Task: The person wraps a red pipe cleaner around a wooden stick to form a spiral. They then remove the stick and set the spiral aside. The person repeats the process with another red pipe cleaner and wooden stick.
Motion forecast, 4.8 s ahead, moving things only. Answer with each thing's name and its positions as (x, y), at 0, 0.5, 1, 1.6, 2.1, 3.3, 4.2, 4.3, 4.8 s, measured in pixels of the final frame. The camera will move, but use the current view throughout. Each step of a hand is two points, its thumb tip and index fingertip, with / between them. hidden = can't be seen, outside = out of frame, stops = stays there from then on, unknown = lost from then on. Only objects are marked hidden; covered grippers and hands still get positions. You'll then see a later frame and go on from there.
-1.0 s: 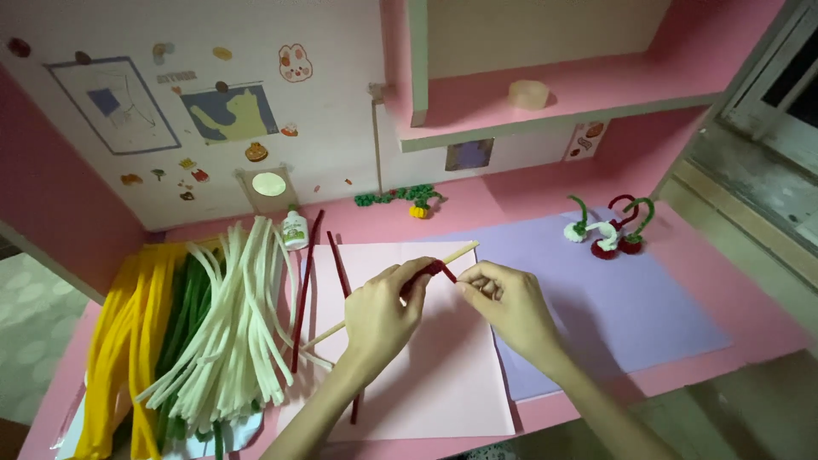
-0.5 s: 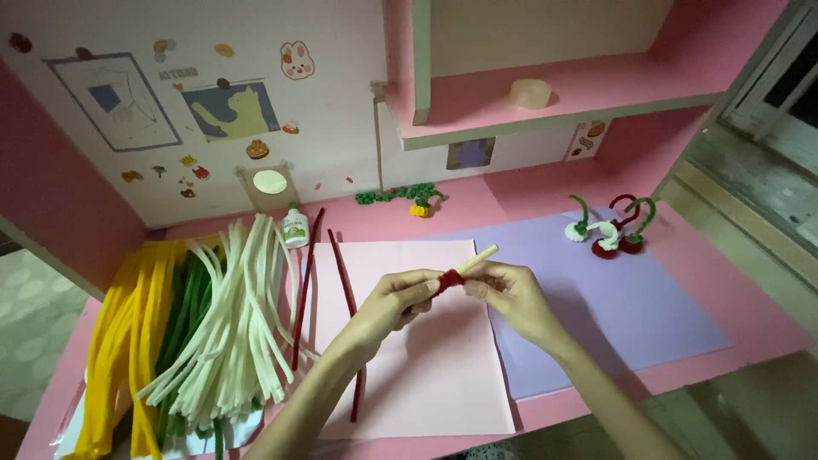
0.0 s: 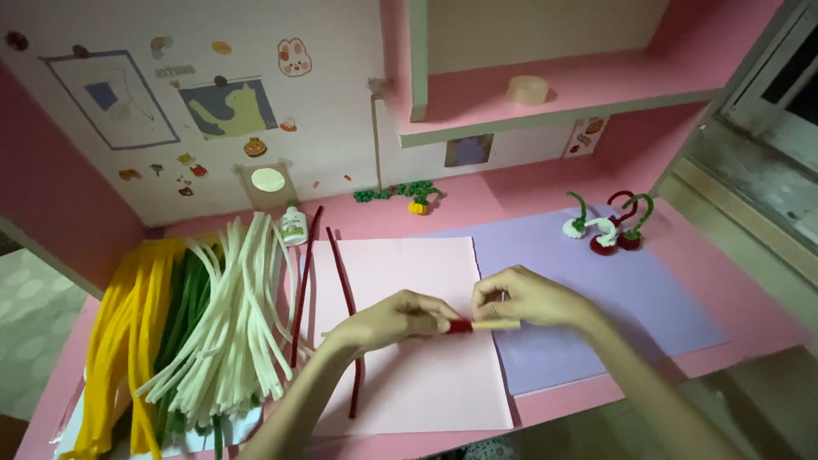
wooden stick: (422, 328) (413, 324) (407, 305) (417, 300) (426, 320) (466, 264) (405, 252) (397, 254) (406, 250)
coiled red pipe cleaner: (451, 327) (447, 323) (440, 285) (447, 282) (439, 309) (486, 255) (423, 232) (416, 234) (422, 234)
left hand: (442, 324)/(460, 329) (446, 324)/(459, 322) (439, 287)/(455, 274) (439, 284)/(458, 275) (442, 292)/(449, 303) (432, 281)/(437, 285) (399, 266)/(396, 261) stops
right hand: (475, 321)/(481, 324) (475, 322)/(481, 318) (464, 294)/(460, 284) (471, 284)/(469, 282) (471, 280)/(462, 269) (529, 234)/(521, 242) (448, 205)/(445, 214) (442, 210)/(438, 216) (449, 214)/(444, 218)

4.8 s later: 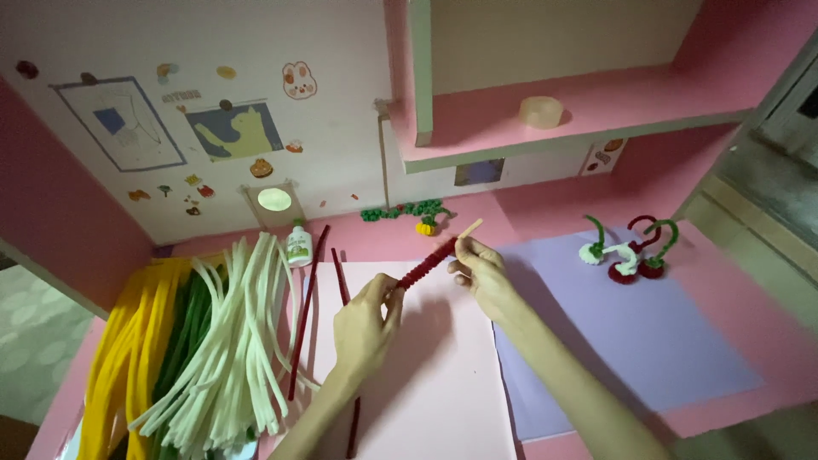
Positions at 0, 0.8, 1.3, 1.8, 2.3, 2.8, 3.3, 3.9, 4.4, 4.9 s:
wooden stick: (409, 280) (412, 282) (419, 288) (421, 305) (426, 307) (552, 234) (599, 278) (596, 319) stops
coiled red pipe cleaner: (427, 263) (428, 266) (432, 272) (427, 293) (440, 286) (417, 334) (405, 309) (435, 317) (464, 323) (460, 310)
left hand: (400, 293)/(397, 294) (406, 294)/(399, 296) (424, 298)/(412, 283) (464, 251)/(464, 267) (459, 257)/(464, 276) (442, 307)/(448, 324) (410, 271)/(436, 284) (434, 284)/(431, 300) (465, 301)/(456, 300) (462, 349)/(456, 303)
right hand: (456, 241)/(451, 244) (453, 237)/(450, 246) (466, 230)/(463, 243) (461, 233)/(466, 251) (472, 223)/(467, 240) (628, 182)/(622, 201) (630, 329)/(648, 338) (560, 320)/(552, 312) (459, 265)/(436, 301) (436, 267)/(433, 286)

